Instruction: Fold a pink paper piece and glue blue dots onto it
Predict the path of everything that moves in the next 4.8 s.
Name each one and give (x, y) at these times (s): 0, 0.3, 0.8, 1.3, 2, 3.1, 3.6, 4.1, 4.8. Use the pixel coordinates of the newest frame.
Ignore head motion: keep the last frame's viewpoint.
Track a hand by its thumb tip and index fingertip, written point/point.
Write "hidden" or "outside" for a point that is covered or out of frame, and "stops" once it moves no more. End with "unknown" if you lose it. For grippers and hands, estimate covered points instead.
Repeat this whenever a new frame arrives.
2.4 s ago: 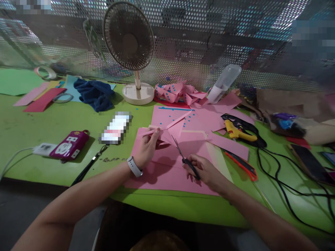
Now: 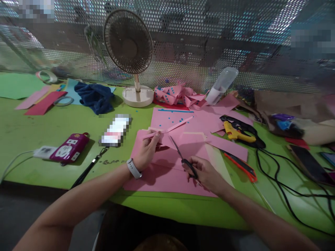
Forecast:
black-handled scissors: (183, 159) (183, 159) (183, 158) (183, 158) (186, 157) hidden (214, 130) stops
folded pink paper piece: (168, 135) (168, 135) (169, 136) (170, 136) (162, 132) (171, 142) (174, 152) (182, 158) (183, 156)
left hand: (162, 132)/(159, 139) (163, 132)/(160, 140) (164, 134)/(161, 141) (165, 134)/(161, 142) (157, 128)/(154, 134) (165, 135)/(162, 133) (171, 142)/(166, 140) (172, 155)/(179, 150) (175, 153)/(175, 152)

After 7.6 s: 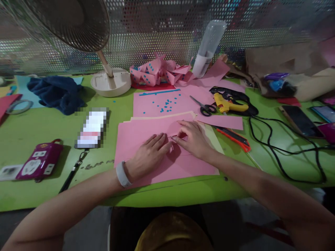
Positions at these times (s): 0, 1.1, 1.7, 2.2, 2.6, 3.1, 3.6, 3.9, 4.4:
left hand: (164, 150)/(171, 143) (164, 154)/(171, 147) (165, 154)/(169, 148) (166, 153)/(171, 146) (169, 150)/(171, 145) (180, 146)/(163, 153) (161, 136)/(162, 130) (161, 153)/(167, 138) (161, 153)/(166, 139)
right hand: (174, 136)/(179, 139) (175, 139)/(178, 136) (173, 144)/(183, 149) (180, 146)/(187, 148) (177, 147)/(186, 147) (177, 147)/(187, 148) (178, 146)/(186, 148) (174, 154)/(186, 154) (172, 148)/(168, 144)

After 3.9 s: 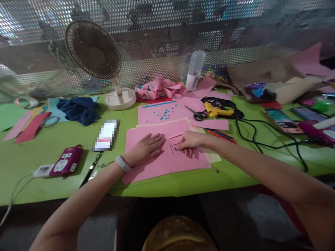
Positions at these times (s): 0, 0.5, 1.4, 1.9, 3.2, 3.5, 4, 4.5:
left hand: (162, 152)/(166, 140) (162, 152)/(166, 140) (161, 152)/(166, 141) (162, 152)/(167, 139) (160, 145)/(165, 141) (164, 148)/(166, 146) (164, 146)/(166, 146) (164, 144)/(167, 140)
right hand: (172, 152)/(182, 152) (171, 148)/(167, 144) (166, 148)/(169, 137) (166, 144)/(170, 145) (171, 138)/(169, 139) stops

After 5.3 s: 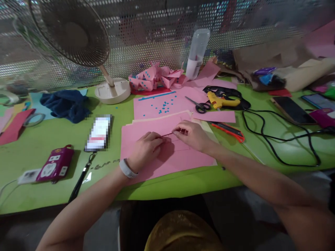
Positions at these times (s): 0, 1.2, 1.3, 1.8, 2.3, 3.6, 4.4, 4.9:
folded pink paper piece: (167, 138) (166, 139) (166, 139) (167, 139) (167, 139) (165, 141) (165, 141) (163, 129)
left hand: (160, 144)/(167, 141) (172, 155)/(168, 149) (172, 155)/(169, 149) (171, 155)/(170, 147) (173, 156)/(171, 148) (174, 143)/(160, 153) (164, 145)/(151, 155) (153, 124)/(147, 142)
right hand: (174, 133)/(172, 134) (174, 141)/(169, 145) (175, 141)/(169, 145) (173, 140)/(173, 139) (172, 141)/(172, 139) (174, 142)/(172, 143) (168, 136)/(175, 140) (175, 127)/(176, 130)

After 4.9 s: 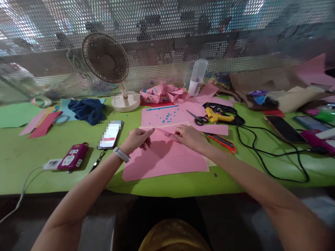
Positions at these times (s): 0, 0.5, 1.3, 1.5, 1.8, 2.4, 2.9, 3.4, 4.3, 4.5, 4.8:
folded pink paper piece: (164, 135) (165, 138) (165, 145) (167, 147) (170, 147) (170, 145) stops
left hand: (157, 129)/(150, 144) (143, 119)/(152, 128) (168, 141)/(163, 138) (166, 145)/(163, 145) (166, 151)/(170, 145) (165, 151)/(170, 150) (166, 152)/(170, 150) (166, 153)/(171, 149) (170, 154)/(172, 149) stops
right hand: (175, 135)/(176, 137) (176, 134)/(172, 137) (175, 142)/(171, 143) (176, 143)/(173, 144) (176, 145)/(174, 146) (174, 142)/(175, 144) (174, 142)/(176, 144) (175, 142)/(177, 143) (177, 139)/(177, 140) (174, 141)/(177, 141) (175, 142)/(176, 141)

